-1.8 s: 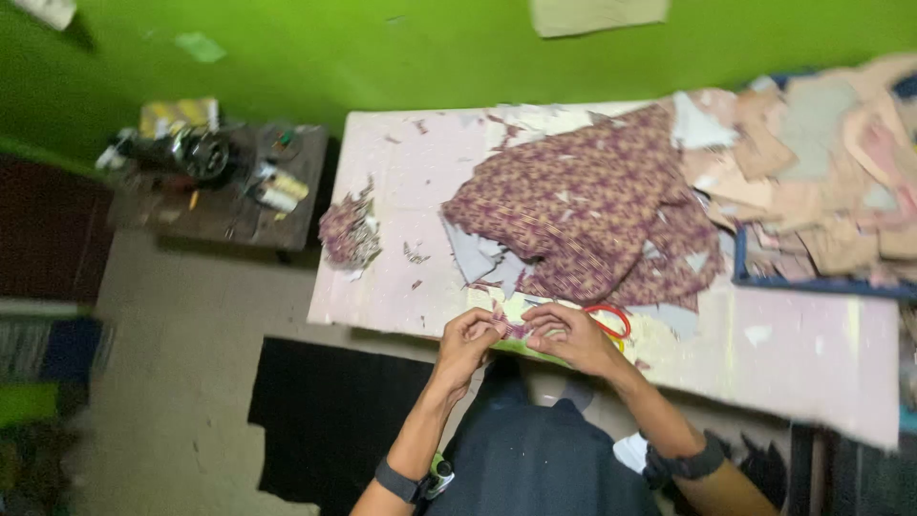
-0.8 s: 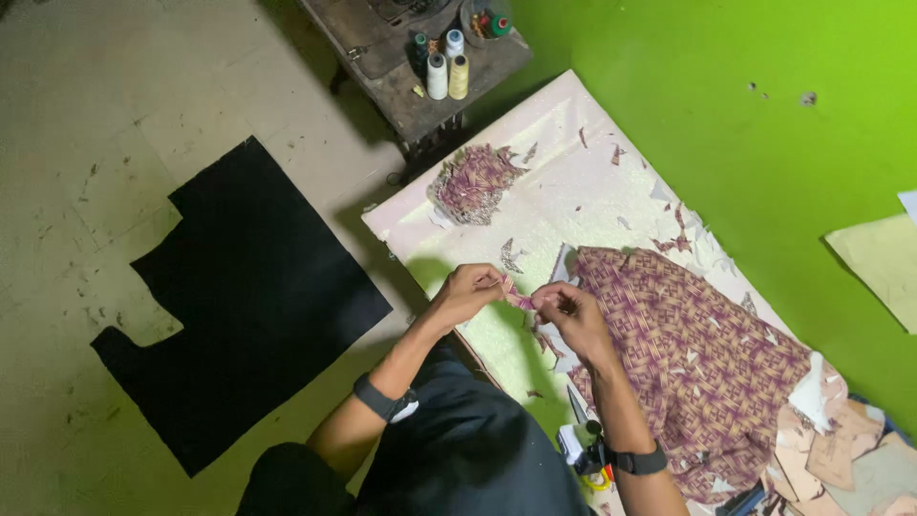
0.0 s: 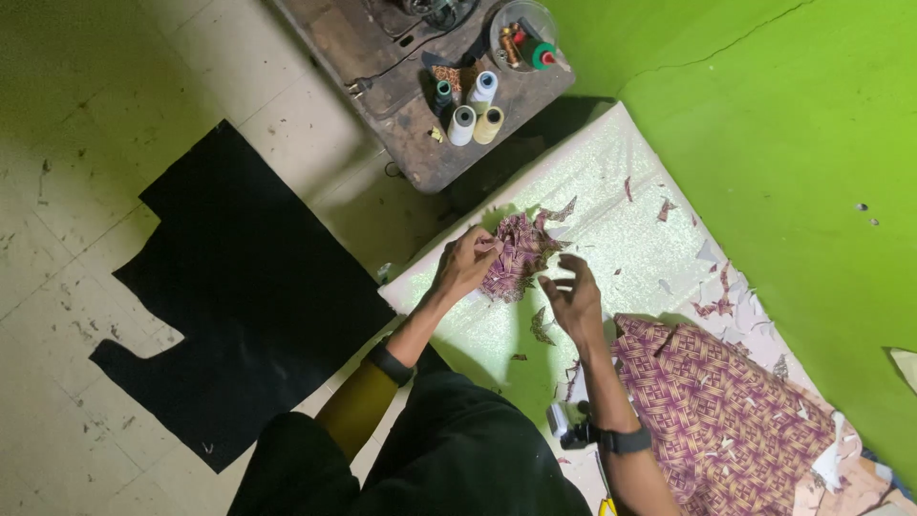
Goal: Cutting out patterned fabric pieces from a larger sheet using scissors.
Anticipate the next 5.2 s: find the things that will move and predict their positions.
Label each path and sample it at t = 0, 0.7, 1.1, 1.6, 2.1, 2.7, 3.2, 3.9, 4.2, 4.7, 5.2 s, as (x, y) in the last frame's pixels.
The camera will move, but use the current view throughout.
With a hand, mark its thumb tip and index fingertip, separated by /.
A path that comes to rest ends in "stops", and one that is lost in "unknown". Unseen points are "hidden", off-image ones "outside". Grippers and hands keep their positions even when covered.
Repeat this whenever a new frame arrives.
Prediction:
scissors with red and yellow handles: (606, 506) (606, 506) (606, 506) (606, 506) (606, 506) outside outside outside outside outside outside
large purple patterned fabric sheet: (724, 423) (724, 423) (724, 423) (724, 423) (724, 423) (724, 423) (724, 423) (688, 436) (726, 496) (712, 478) (693, 456)
small pink pattern template: hidden hidden (578, 494) outside outside outside outside outside outside outside outside
left hand: (500, 245)/(492, 243) (552, 342)/(577, 343) (609, 505)/(627, 488) outside outside outside/(601, 513) outside (612, 511)/(603, 494) outside outside outside/(644, 493)
right hand: (542, 274)/(566, 254) (527, 376)/(529, 361) (571, 474)/(565, 468) outside outside outside outside outside outside outside outside

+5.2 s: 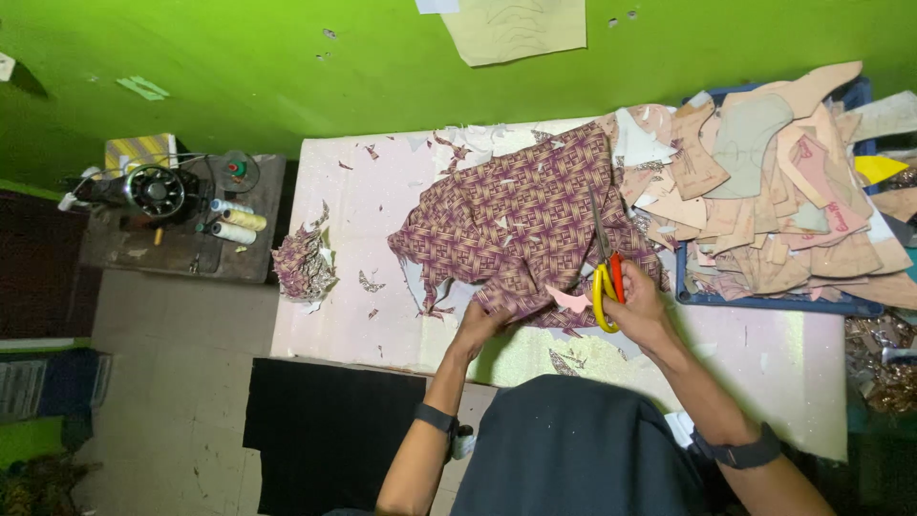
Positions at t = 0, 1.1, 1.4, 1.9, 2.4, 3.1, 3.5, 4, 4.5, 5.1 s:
scissors with red and yellow handles: (603, 259) (582, 255) (570, 262) (562, 260) (570, 253) (563, 255) (580, 245) (587, 246) (579, 250) (623, 317)
small pink pattern template: (569, 300) (544, 302) (531, 307) (529, 305) (524, 298) (518, 295) (524, 295) (526, 297) (523, 302) (501, 291)
left hand: (509, 304)/(500, 285) (514, 308)/(519, 301) (524, 321)/(532, 299) (523, 325)/(527, 297) (523, 325)/(524, 295) (521, 305)/(521, 294) (525, 304)/(524, 291) (526, 305)/(526, 295) (531, 307)/(531, 293) (511, 297)/(508, 290)
right hand: (591, 294)/(599, 275) (564, 299)/(574, 276) (556, 304)/(565, 279) (561, 301)/(561, 278) (551, 292)/(559, 265) (546, 289)/(558, 271) (558, 275)/(561, 265) (551, 284)/(568, 262) (548, 292)/(567, 269) (622, 329)/(629, 344)

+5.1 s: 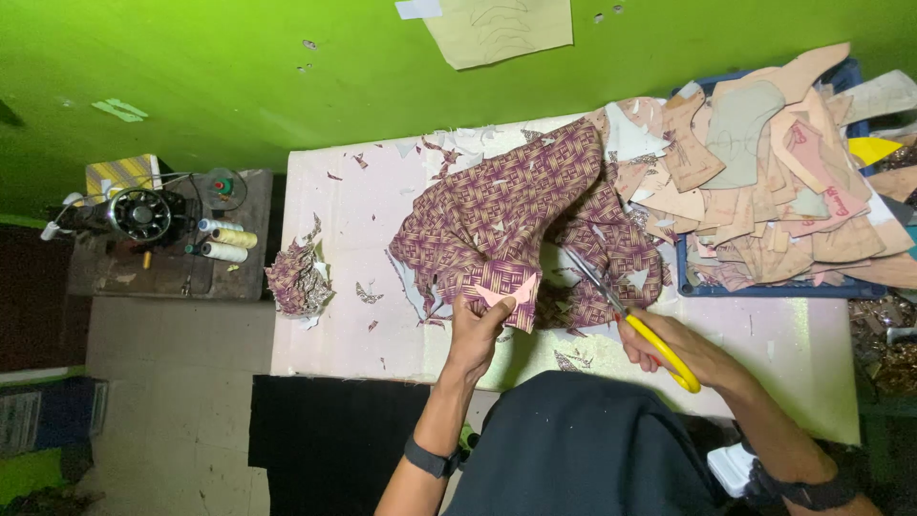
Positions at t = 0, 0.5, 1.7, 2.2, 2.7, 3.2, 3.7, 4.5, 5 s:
scissors with red and yellow handles: (626, 315) (602, 322) (588, 326) (595, 336) (581, 324) (579, 314) (575, 318) (563, 318) (555, 317)
small pink pattern template: (502, 295) (505, 297) (495, 314) (499, 329) (496, 332) (489, 326) (496, 329) (504, 325) (510, 312)
left hand: (512, 301)/(508, 294) (512, 302)/(506, 287) (500, 320)/(493, 295) (497, 334)/(497, 310) (496, 338)/(491, 318) (491, 333)/(489, 310) (494, 336)/(495, 314) (507, 335)/(507, 316) (514, 319)/(509, 299)
right hand: (625, 328)/(634, 343) (611, 329)/(612, 356) (606, 334)/(622, 355) (607, 353)/(627, 359) (593, 342)/(610, 338) (593, 334)/(613, 325) (599, 346)/(607, 325) (583, 350)/(590, 330) (573, 341)/(583, 331)

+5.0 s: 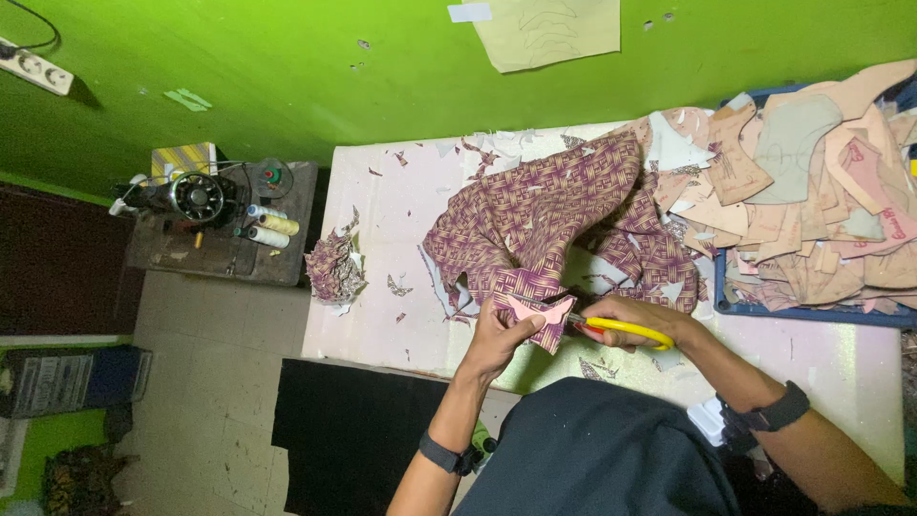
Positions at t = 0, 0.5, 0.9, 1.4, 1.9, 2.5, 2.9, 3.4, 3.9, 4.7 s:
scissors with red and yellow handles: (583, 321) (581, 322) (581, 322) (592, 318) (591, 320) (592, 321) (595, 326) (594, 325) (588, 329) (617, 211)
large purple patterned fabric sheet: (553, 219) (553, 217) (553, 216) (557, 215) (562, 220) (557, 219) (555, 222) (554, 220) (552, 227) (522, 299)
small pink pattern template: (537, 311) (539, 303) (542, 304) (549, 313) (553, 318) (551, 321) (552, 327) (562, 337) (556, 358) (483, 217)
left hand: (541, 318)/(538, 298) (546, 309)/(542, 297) (550, 311)/(547, 296) (553, 324)/(552, 305) (558, 328)/(556, 306) (553, 329)/(552, 310) (549, 334)/(545, 318) (559, 346)/(560, 332) (549, 364)/(553, 344) (489, 228)/(439, 157)
right hand: (600, 346)/(611, 338) (610, 338)/(607, 345) (609, 339)/(605, 347) (620, 337)/(620, 344) (622, 335)/(621, 346) (610, 342)/(628, 345) (624, 336)/(632, 350) (625, 331)/(621, 352) (606, 340)/(620, 346) (567, 255)/(593, 238)

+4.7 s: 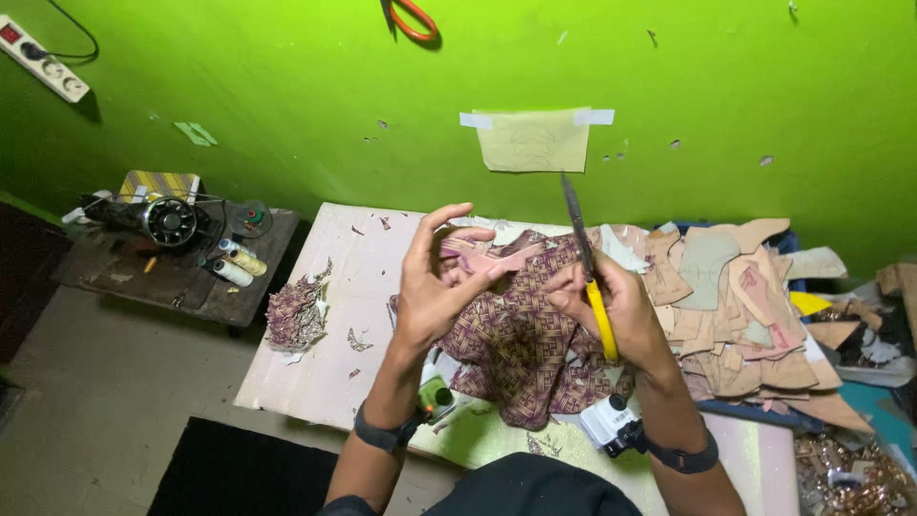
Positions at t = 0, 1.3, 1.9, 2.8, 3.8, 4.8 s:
scissors with red and yellow handles: (590, 277) (628, 281) (631, 285) (627, 280) (621, 284) (618, 288)
small pink pattern template: (490, 261) (555, 294) (547, 302) stops
purple patterned fabric patch: (470, 255) (563, 282) (558, 287) stops
left hand: (493, 270)/(465, 208) (546, 308)/(541, 286) (541, 308)/(534, 292) (545, 308)/(537, 291) stops
right hand: (548, 307)/(570, 296) (571, 293)/(596, 289) (568, 301)/(593, 294) (566, 297)/(594, 289) stops

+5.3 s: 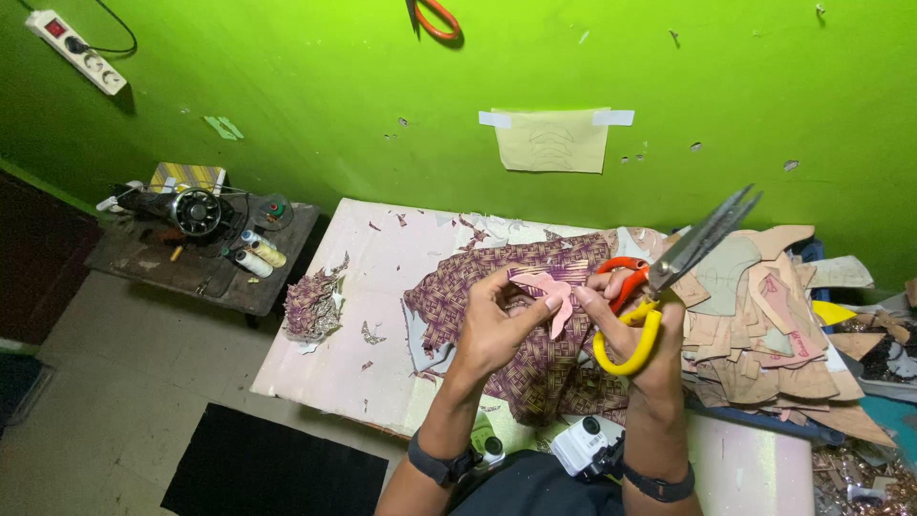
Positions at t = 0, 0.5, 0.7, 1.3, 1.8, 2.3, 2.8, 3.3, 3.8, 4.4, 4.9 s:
scissors with red and yellow handles: (652, 282) (640, 283) (640, 284) (641, 284) (647, 286) (589, 363) (583, 360) (587, 358) (582, 357) (612, 393) (608, 398)
small pink pattern template: (553, 295) (553, 295) (553, 294) (556, 293) (551, 289) (506, 259) (528, 275) (533, 275) (492, 264) (479, 283) (466, 307)
purple patterned fabric patch: (562, 281) (562, 281) (562, 280) (564, 282) (558, 274) (498, 246) (523, 259) (528, 259) (485, 252) (472, 270) (462, 292)
left hand: (554, 299)/(551, 285) (561, 306)/(550, 283) (561, 304)/(552, 285) (554, 294)/(552, 289) (560, 302)/(550, 283) (516, 263)/(499, 252) (537, 280)/(523, 274) (542, 281)/(524, 272) (498, 269)/(487, 264) (487, 287)/(474, 279) (474, 311)/(464, 303)
right hand: (586, 295)/(610, 293) (575, 301)/(603, 294) (571, 300)/(602, 293) (574, 301)/(605, 297) (584, 303)/(610, 296) (577, 372)/(580, 373) (578, 373)/(568, 370) (582, 377)/(575, 376) (577, 380)/(603, 379) (638, 412)/(642, 399) (627, 431)/(642, 421)

